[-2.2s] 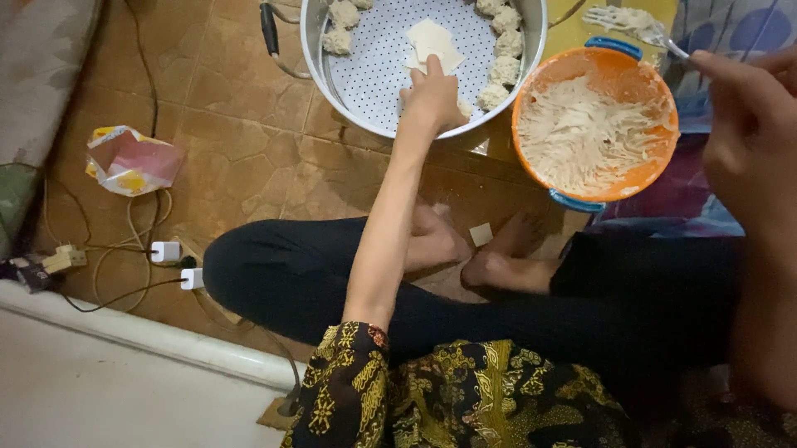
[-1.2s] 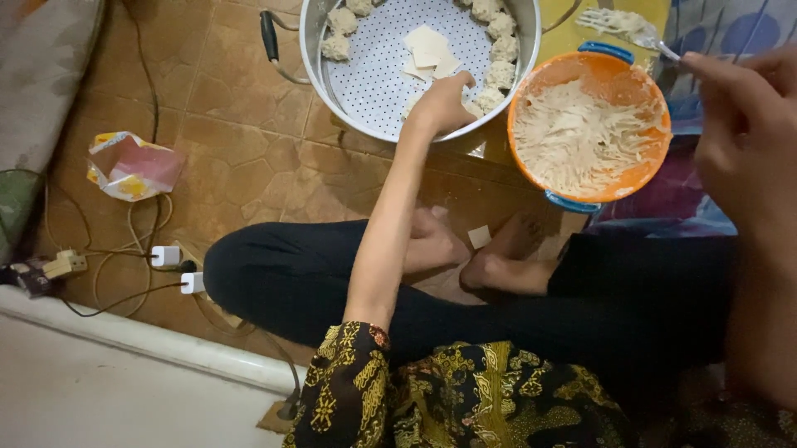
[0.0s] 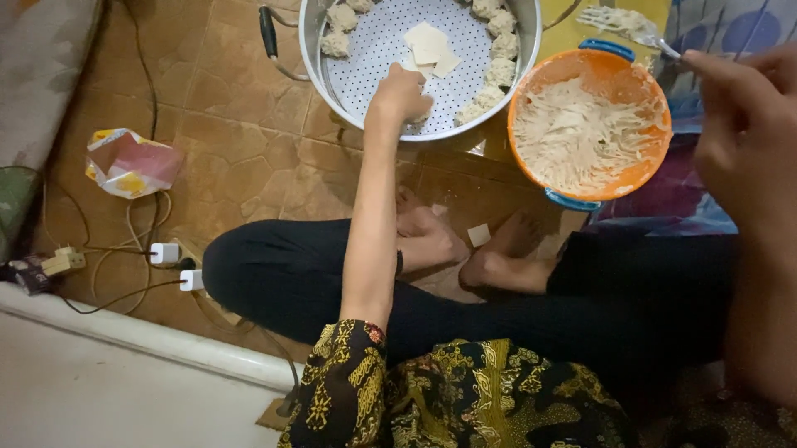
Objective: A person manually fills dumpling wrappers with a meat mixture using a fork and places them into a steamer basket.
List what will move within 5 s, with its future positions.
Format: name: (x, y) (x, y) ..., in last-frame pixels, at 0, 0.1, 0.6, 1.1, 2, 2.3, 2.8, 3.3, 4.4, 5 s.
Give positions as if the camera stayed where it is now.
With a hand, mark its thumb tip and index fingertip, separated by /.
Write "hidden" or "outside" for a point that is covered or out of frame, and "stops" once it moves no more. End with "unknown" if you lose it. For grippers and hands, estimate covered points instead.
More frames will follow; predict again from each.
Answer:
metal fork: (645, 36) (642, 36) (644, 36) (643, 36) (647, 32) (651, 27) (652, 22) stops
square dumpling wrapper: (426, 41) (426, 41) (426, 41) (426, 41) (426, 41) (426, 41) (426, 41) (426, 41) (415, 34) (379, 25)
filled dumpling: (417, 119) hidden hidden hidden (444, 120) stops
left hand: (419, 104)/(423, 85) (428, 122)/(419, 103) (445, 132)/(440, 111) (443, 129)/(433, 116) (424, 106)/(441, 99) (410, 92)/(432, 64) (417, 45)/(436, 27) (408, 37)/(424, 20) (391, 47)/(408, 15) (360, 25)/outside
right hand: (714, 76)/(698, 58) (711, 77)/(696, 60) (715, 78)/(699, 61) (713, 79)/(701, 58) (712, 75)/(703, 55) (723, 72)/(709, 54) (720, 68)/(703, 46) stops

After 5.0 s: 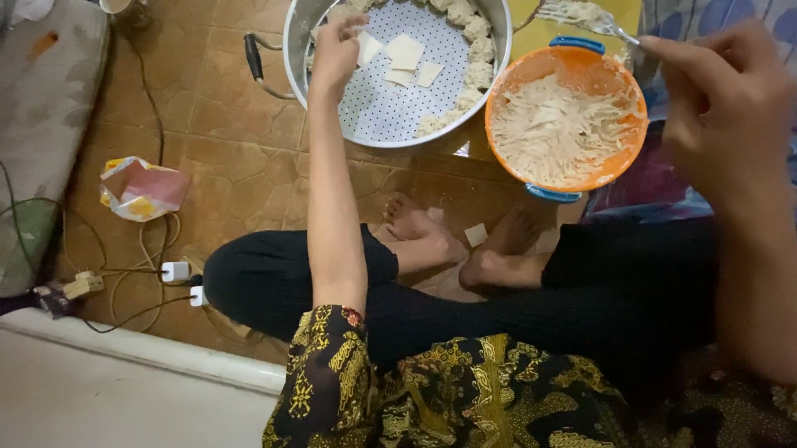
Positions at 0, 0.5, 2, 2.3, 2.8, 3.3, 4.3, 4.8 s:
metal fork: (605, 24) (608, 22) (581, 122) (575, 116) (572, 116) (578, 110) (512, 87) (514, 84)
square dumpling wrapper: (367, 47) (373, 57) (426, 91) (431, 92) (359, 81) (397, 83) (470, 82) (464, 80)
left hand: (351, 49)/(366, 18) (363, 22)/(373, 13) (428, 74)/(423, 57) (423, 80)/(425, 52) (349, 76)/(341, 47) (398, 83)/(382, 40) (447, 68)/(467, 32) (450, 76)/(450, 30)
right hand: (677, 62)/(657, 40) (677, 57)/(657, 37) (605, 109)/(618, 107) (600, 111)/(614, 113) (604, 109)/(616, 103) (613, 107)/(627, 100) (564, 103)/(551, 96) (573, 101)/(557, 90)

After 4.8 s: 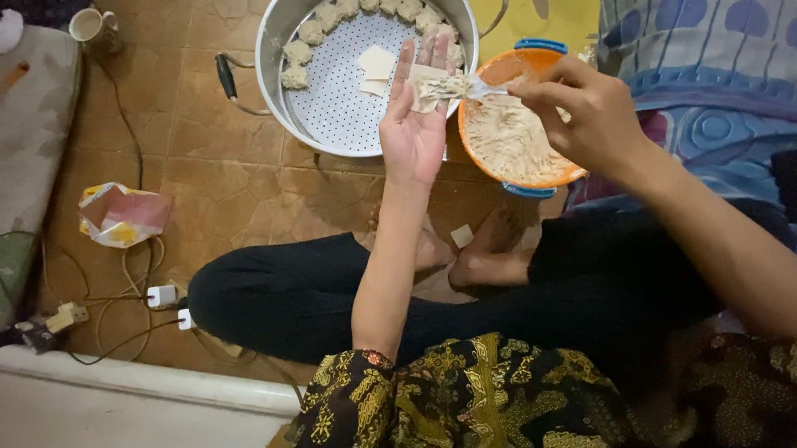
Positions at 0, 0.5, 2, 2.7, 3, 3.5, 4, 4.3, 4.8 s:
metal fork: (476, 88) (494, 69) (476, 85) (463, 99) (480, 73) (497, 63) (476, 78) (462, 86) (503, 50)
square dumpling wrapper: (426, 88) (407, 85) (405, 76) (406, 74) (420, 71) (415, 72) (415, 72) (415, 73) (423, 72)
left hand: (412, 85)/(408, 40) (392, 84)/(377, 40) (398, 82)/(379, 43) (402, 86)/(375, 43) (426, 107)/(411, 36) (399, 75)/(396, 36) (400, 76)/(398, 39) (403, 80)/(397, 42) (403, 76)/(408, 43)
right hand: (534, 101)/(518, 92) (551, 84)/(535, 70) (535, 102)/(518, 90) (528, 119)/(502, 104) (556, 86)/(528, 76) (561, 76)/(543, 63) (540, 94)/(522, 79) (533, 105)/(508, 91) (571, 61)/(557, 53)

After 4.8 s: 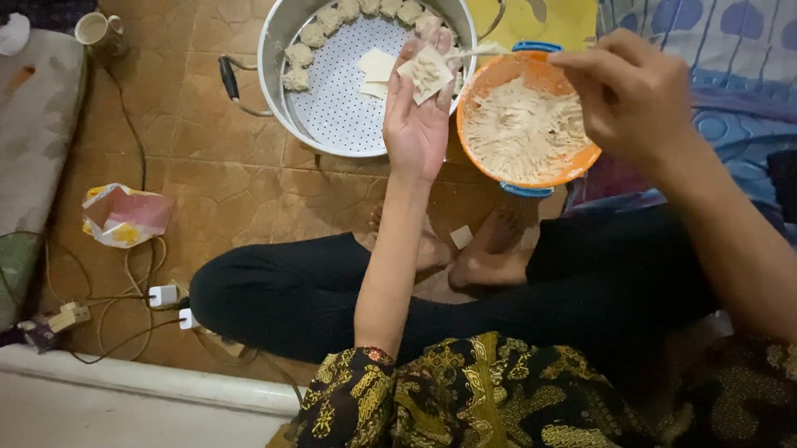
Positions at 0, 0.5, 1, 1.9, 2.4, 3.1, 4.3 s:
metal fork: (504, 52) (533, 55) (511, 66) (497, 77) (503, 61) (497, 74) (481, 82)
left hand: (405, 78)/(410, 45) (448, 88)/(421, 44) (455, 96)/(422, 45) (455, 84)/(425, 42) (384, 74)/(412, 38) (400, 80)/(398, 49) (415, 83)/(410, 37)
right hand: (571, 63)/(557, 56) (582, 60)/(581, 50) (571, 64)/(566, 64) (552, 90)/(545, 76) (556, 72)/(541, 67) (558, 85)/(535, 72) (548, 91)/(522, 78)

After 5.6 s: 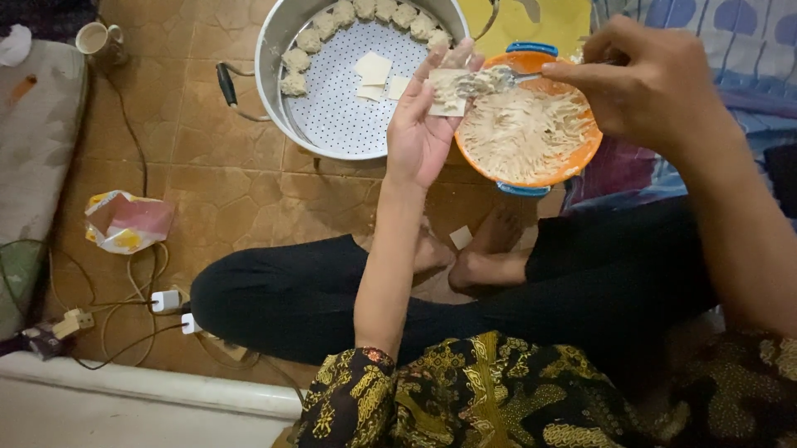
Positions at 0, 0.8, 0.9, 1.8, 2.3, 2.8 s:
metal fork: (503, 78) (494, 68) (480, 78) (534, 116) (522, 113) (525, 50)
square dumpling wrapper: (447, 92) (430, 86) stops
left hand: (433, 86)/(441, 48) (414, 81)/(410, 40) (418, 81)/(416, 39) (406, 90)/(419, 51) (420, 88)/(431, 52) (407, 79)/(426, 43)
right hand: (574, 85)/(555, 66) (560, 74)/(537, 66) (540, 83)/(521, 73) (563, 119)/(568, 115) (546, 112)/(548, 109) (570, 64)/(562, 54)

